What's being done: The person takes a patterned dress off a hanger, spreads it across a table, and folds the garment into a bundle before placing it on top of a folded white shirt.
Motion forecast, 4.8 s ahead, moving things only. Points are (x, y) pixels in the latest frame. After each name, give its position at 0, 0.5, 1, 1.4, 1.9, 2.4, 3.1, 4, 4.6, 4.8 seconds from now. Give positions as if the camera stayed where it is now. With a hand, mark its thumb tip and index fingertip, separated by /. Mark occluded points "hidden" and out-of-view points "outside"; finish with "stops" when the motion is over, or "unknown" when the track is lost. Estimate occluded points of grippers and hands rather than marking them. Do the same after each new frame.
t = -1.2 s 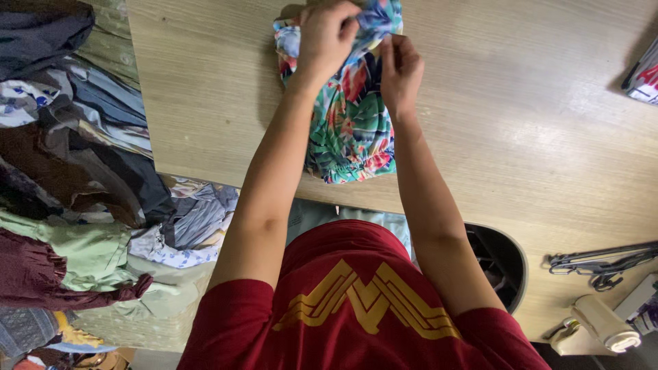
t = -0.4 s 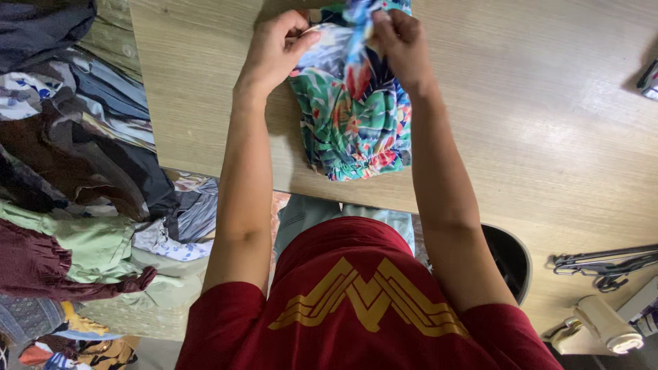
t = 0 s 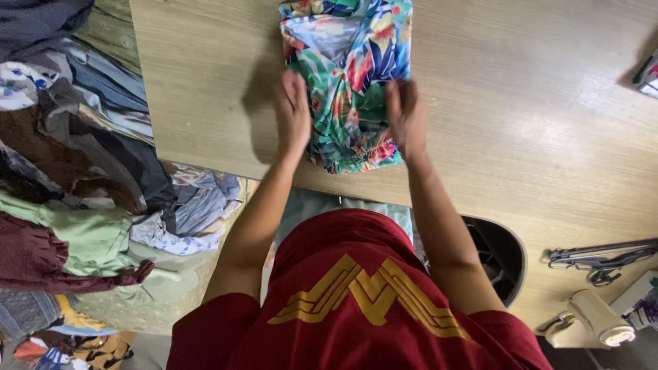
colorful floral dress: (347, 82) (344, 78) (342, 82) (347, 83) (348, 78) (347, 77) (331, 72) (487, 40) (432, 22) (432, 22)
folded white shirt with red lettering: (648, 74) (648, 74) (648, 74) (648, 74) (648, 74) (648, 74) (648, 74) (648, 74) (643, 88) (648, 102)
left hand: (300, 80)/(296, 73) (317, 100)/(302, 89) (300, 51)/(304, 39) (284, 48)/(285, 41) (346, 79)/(325, 45) (344, 107)/(331, 78) (324, 144)/(292, 120) (572, 121)/(570, 86) (635, 109)/(625, 77) (654, 115)/(637, 90)
right hand: (395, 78)/(393, 84) (394, 92)/(406, 76) (369, 34)/(378, 5) (390, 25)/(389, 8) (384, 75)/(385, 75) (367, 102)/(379, 73) (360, 146)/(397, 124) (578, 155)/(611, 135) outside outside

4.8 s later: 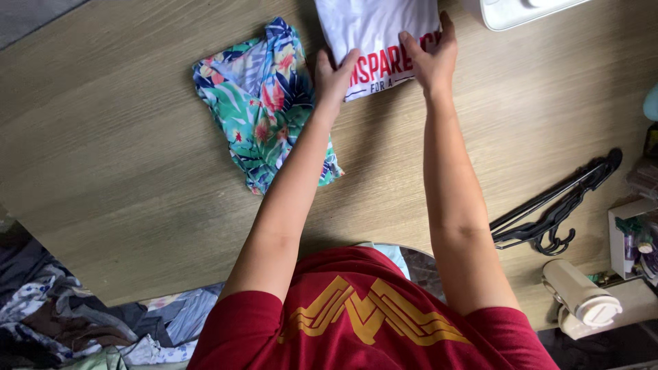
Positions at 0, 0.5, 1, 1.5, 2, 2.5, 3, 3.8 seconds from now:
colorful floral dress: (263, 109) (263, 109) (263, 109) (225, 83) (243, 83) (345, 35) (409, 40) (474, 6)
folded white shirt with red lettering: (382, 33) (322, 105) (256, 120) (258, 116) (285, 136) (413, 93) (471, 91) (532, 74)
left hand: (355, 53)/(337, 45) (279, 127)/(282, 114) (213, 127)/(217, 121) (238, 127)/(217, 123) (264, 151)/(266, 137) (385, 110)/(379, 81) (434, 78)/(414, 54) (461, 96)/(443, 90)
right hand: (406, 33)/(442, 8) (347, 122)/(349, 106) (281, 113)/(286, 106) (266, 126)/(289, 112) (305, 163)/(313, 142) (432, 130)/(452, 99) (497, 103)/(543, 79) (486, 81)/(512, 52)

